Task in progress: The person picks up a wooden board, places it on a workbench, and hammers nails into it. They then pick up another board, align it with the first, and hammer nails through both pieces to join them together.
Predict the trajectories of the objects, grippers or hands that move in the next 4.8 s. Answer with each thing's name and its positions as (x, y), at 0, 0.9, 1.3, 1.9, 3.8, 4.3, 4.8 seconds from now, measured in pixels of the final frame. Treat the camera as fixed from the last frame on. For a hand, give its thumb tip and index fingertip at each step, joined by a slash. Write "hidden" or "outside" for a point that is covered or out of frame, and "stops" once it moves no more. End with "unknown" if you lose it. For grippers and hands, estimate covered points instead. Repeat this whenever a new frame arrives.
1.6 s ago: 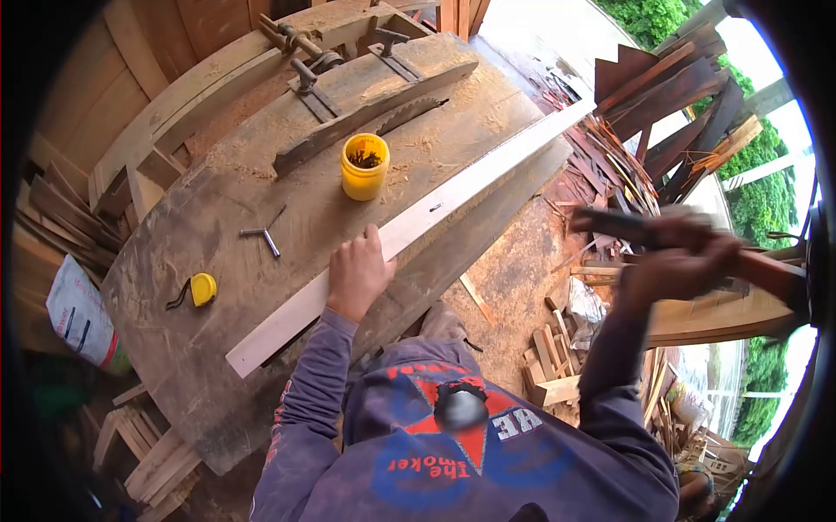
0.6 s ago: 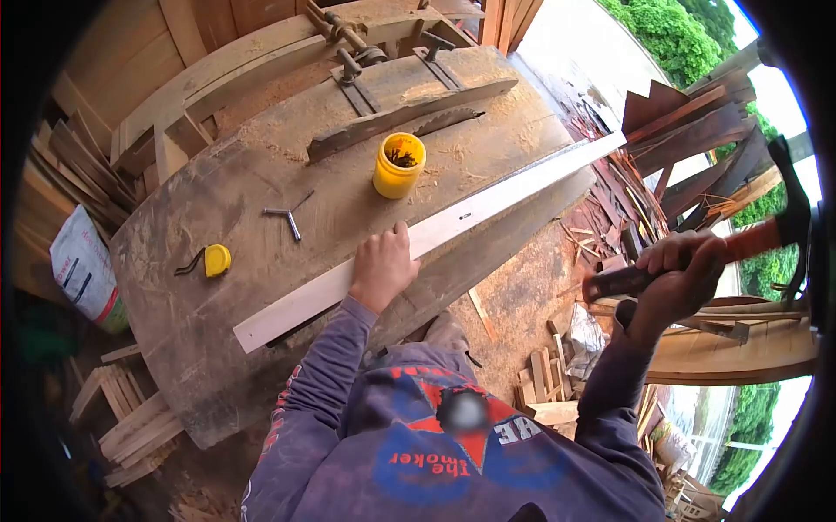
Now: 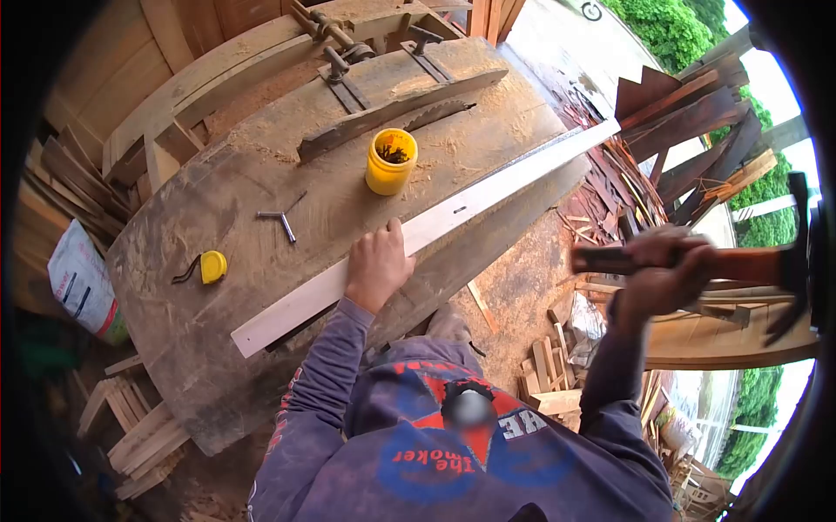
claw hammer with orange and black handle: (705, 262) (661, 229) (533, 253) (542, 318) (682, 191) (591, 207) (518, 239)
pair of pinkish boards nailed together: (447, 215) (448, 215) (454, 216) (483, 229) (438, 212) stops
left hand: (407, 251)/(392, 233) (407, 250)/(393, 233) (398, 257)/(387, 227) (417, 314)/(422, 294) (397, 264)/(383, 240) stops
right hand: (669, 240)/(639, 234) (622, 225)/(603, 235) (523, 256)/(526, 264) (532, 307)/(530, 320) (664, 186)/(643, 182) (574, 209)/(564, 219) (505, 241)/(504, 245)

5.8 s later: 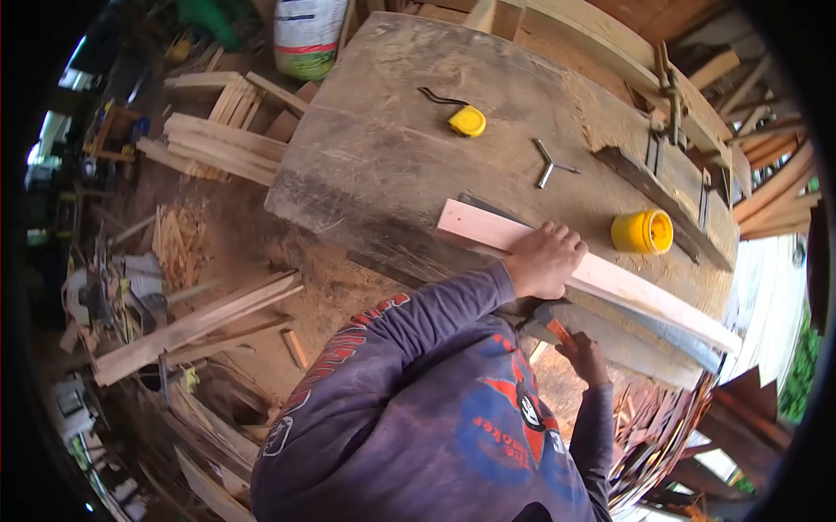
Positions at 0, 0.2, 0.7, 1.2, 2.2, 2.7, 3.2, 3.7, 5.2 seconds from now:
claw hammer with orange and black handle: (570, 343) (571, 348) (582, 343) (552, 367) (642, 375) (622, 388) (670, 481) (651, 502) (648, 440)
pair of pinkish boards nailed together: (601, 277) (599, 272) (598, 272) (594, 267) (641, 349) (618, 383) (663, 436) (642, 511) (604, 394)
left hand: (560, 269)/(571, 246) (564, 270)/(571, 246) (563, 274)/(567, 248) (523, 263)/(537, 221) (459, 370)/(480, 346) (444, 428)/(457, 408) (525, 414)/(545, 403) (658, 503)/(675, 521) (480, 391)/(483, 371)
right hand: (557, 345)/(570, 343) (559, 345)/(572, 343) (571, 337)/(582, 333) (544, 365)/(548, 373) (667, 361)/(651, 359) (640, 369)/(635, 363) (683, 471)/(688, 461) (619, 513)/(652, 492) (658, 427)/(655, 429)

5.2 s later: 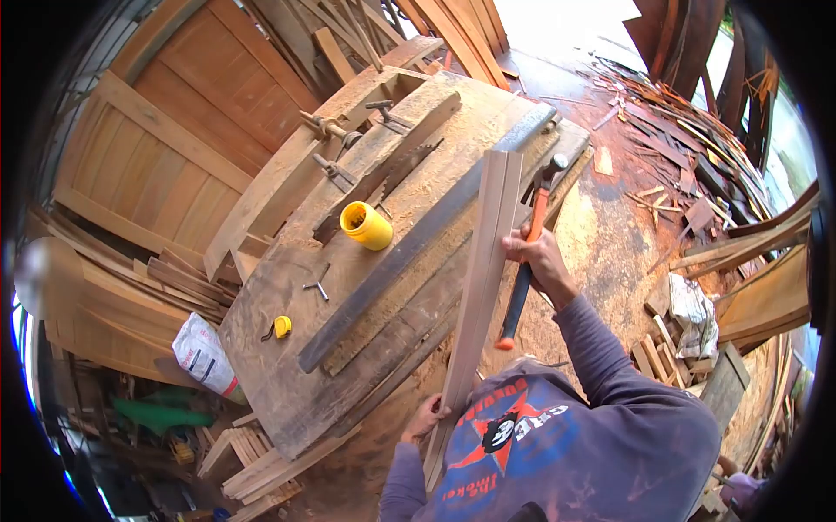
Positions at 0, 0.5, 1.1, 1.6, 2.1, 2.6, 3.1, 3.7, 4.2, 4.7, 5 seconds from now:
claw hammer with orange and black handle: (532, 245) (472, 311) outside outside (427, 196) (366, 276) (318, 331) (315, 312) (324, 312) stops
pair of pinkish boards nailed together: (478, 294) (431, 331) (396, 329) (378, 342) (375, 360) (367, 380) (364, 423) (289, 477) (292, 459) (324, 494) (337, 498)
left hand: (451, 404)/(451, 391) (426, 345)/(434, 336) (385, 351)/(395, 341) (370, 370)/(381, 355) (370, 381)/(378, 368) (362, 395)/(370, 380) (354, 434)/(362, 418) (276, 484)/(276, 458) (255, 455)/(262, 456) (275, 521)/(280, 508) outside/(289, 519)
right hand: (504, 238)/(522, 233) (444, 338)/(455, 302) outside (417, 21)/outside (408, 205)/(402, 183) (366, 275)/(351, 268) (305, 342)/(312, 335) (312, 318)/(312, 313) (244, 444)/(249, 439) (269, 506)/(280, 499) (281, 521)/(287, 514)

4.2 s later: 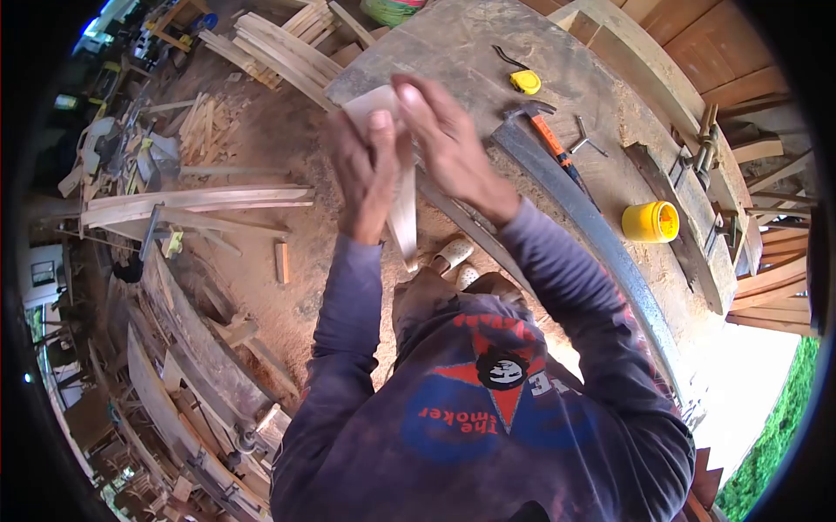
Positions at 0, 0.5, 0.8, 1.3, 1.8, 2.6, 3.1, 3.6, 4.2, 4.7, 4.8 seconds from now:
pair of pinkish boards nailed together: (396, 183) (340, 231) (335, 245) (292, 237) (283, 218) (258, 174) (223, 82) (224, 85) (258, 51) (310, 36) (307, 38)
left hand: (385, 113)/(367, 107) (245, 172)/(273, 160) (220, 194)/(257, 179) (181, 175)/(212, 164) (189, 162)/(217, 179) (178, 137)/(198, 130) (162, 53)/(182, 53) (170, 40)/(166, 41) (155, 38)/(154, 37) (199, 173)/(199, 183) (203, 184)/(200, 194)
right hand: (408, 92)/(402, 85) (280, 167)/(297, 165) (253, 188)/(268, 179) (204, 171)/(206, 173) (204, 284)/(213, 272) (179, 110)/(191, 131) (201, 46)/(216, 46) (225, 98)/(235, 81) (226, 52)/(232, 36) (277, 28)/(290, 17) (273, 27)/(287, 17)

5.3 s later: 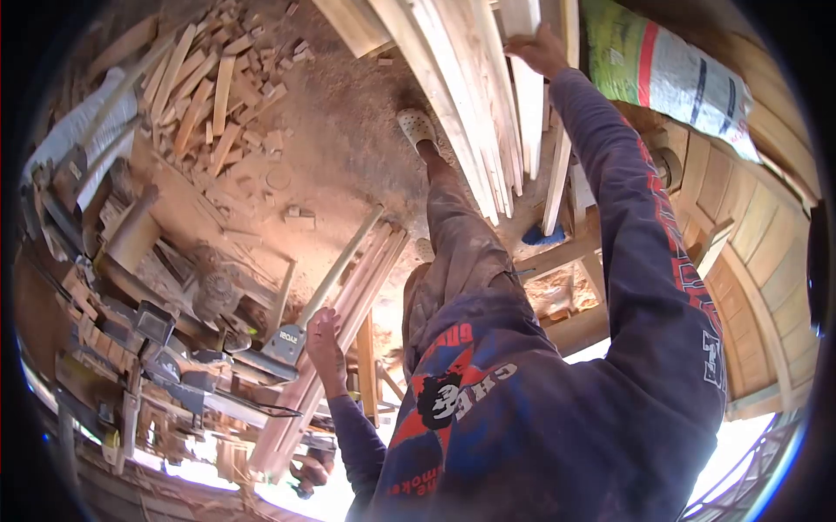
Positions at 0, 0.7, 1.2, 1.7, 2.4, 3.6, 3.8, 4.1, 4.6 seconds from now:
pale wooden board: (337, 359) (337, 359) (337, 359) (337, 359) (301, 364) (481, 337) (524, 332) (500, 329) (374, 421)
pale wooden board with dark knot: hidden hidden hidden (309, 463) (315, 448) (508, 454) (519, 422) (514, 418) (520, 445)
left hand: (326, 313)/(329, 307) (364, 328)/(370, 327) (389, 338)/(390, 333) (299, 466)/(300, 478) (286, 462)/(282, 464) (511, 473)/(515, 473) (522, 458)/(529, 463) (511, 465)/(523, 465) (427, 507)/(453, 515)
right hand: (506, 44)/(515, 37) (509, 33)/(511, 33) (518, 191)/(523, 194) (492, 268)/(491, 263) (502, 301)/(503, 297) (492, 444)/(514, 435) (504, 439)/(519, 434) (517, 437)/(525, 430) (525, 468)/(530, 454)

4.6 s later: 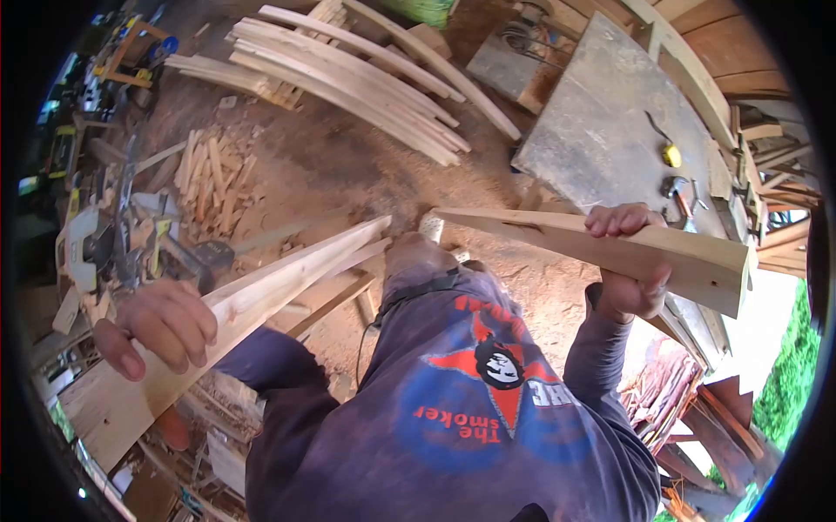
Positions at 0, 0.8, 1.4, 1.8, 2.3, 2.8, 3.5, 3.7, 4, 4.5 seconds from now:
pale wooden board: (248, 300) (304, 147) (359, 121) (542, 188) (571, 245) (586, 315) (625, 348) (620, 354) (662, 348) (623, 276)
pale wooden board with dark knot: (575, 238) (611, 257) (635, 293) (646, 345) (640, 314) (676, 334) (703, 346) (699, 355) (727, 361) (721, 323)
left hand: (178, 409)/(142, 371) (291, 89)/(283, 61) (424, 129)/(418, 95) (604, 285)/(606, 273) (623, 335)/(634, 315) (656, 335)/(660, 326) (655, 341)/(659, 315) (648, 335)/(655, 322) (673, 352)/(683, 340) (727, 338)/(739, 331)
right hand: (660, 279)/(621, 222) (681, 256)/(689, 253) (666, 291)/(673, 285) (661, 351)/(660, 337) (672, 350)/(680, 344) (697, 340)/(701, 335) (738, 362)/(741, 344) (739, 375)/(747, 354) (760, 382)/(762, 364) (748, 350)/(746, 343)

